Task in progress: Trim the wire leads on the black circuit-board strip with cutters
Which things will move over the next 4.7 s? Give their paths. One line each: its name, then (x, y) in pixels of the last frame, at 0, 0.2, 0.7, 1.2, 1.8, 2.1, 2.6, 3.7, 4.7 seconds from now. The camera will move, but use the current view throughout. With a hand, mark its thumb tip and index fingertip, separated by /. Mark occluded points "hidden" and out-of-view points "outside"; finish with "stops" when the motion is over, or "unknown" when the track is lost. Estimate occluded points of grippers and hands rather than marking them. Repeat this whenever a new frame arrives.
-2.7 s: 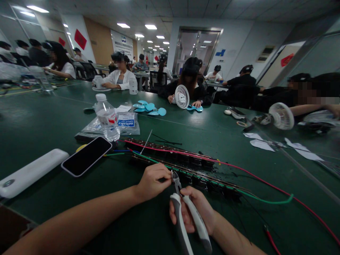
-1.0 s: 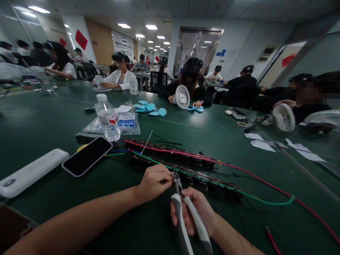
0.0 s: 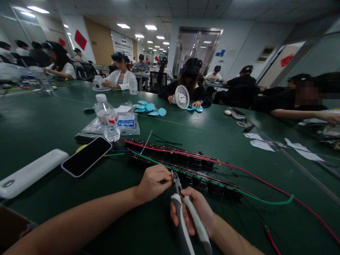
left hand: (173, 179)/(171, 184) (172, 179)/(170, 184) (172, 178)/(170, 184) (172, 177)/(173, 180) (173, 175)/(176, 175) (172, 173)/(175, 172) (172, 175)/(175, 175) stops
right hand: (181, 190)/(172, 212) (181, 189)/(173, 212) (181, 189)/(176, 211) (181, 188)/(177, 210) (183, 186)/(179, 206) (184, 186)/(178, 205) (181, 189)/(170, 206) stops

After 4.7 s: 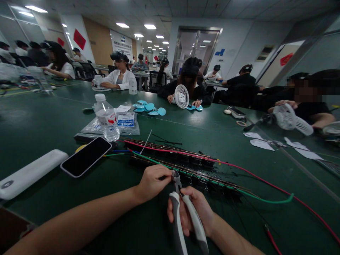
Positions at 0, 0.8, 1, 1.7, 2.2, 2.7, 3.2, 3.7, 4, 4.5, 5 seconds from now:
right hand: (181, 189)/(170, 206) (180, 188)/(171, 208) (180, 188)/(171, 209) (180, 188)/(173, 210) (180, 188)/(175, 210) (180, 188)/(171, 207) (180, 188)/(172, 207) (179, 188)/(173, 209) (180, 186)/(173, 204) (181, 185)/(171, 201) (180, 188)/(165, 204)

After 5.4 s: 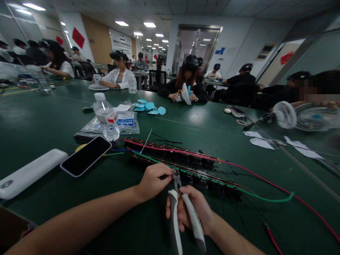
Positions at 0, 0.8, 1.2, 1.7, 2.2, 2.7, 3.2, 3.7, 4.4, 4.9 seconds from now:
right hand: (179, 187)/(164, 202) (180, 187)/(169, 203) (180, 187)/(170, 204) (180, 186)/(170, 203) (180, 186)/(171, 206) (180, 186)/(174, 207) (180, 187)/(173, 205) (180, 186)/(171, 205) (180, 185)/(176, 205) (180, 186)/(170, 204)

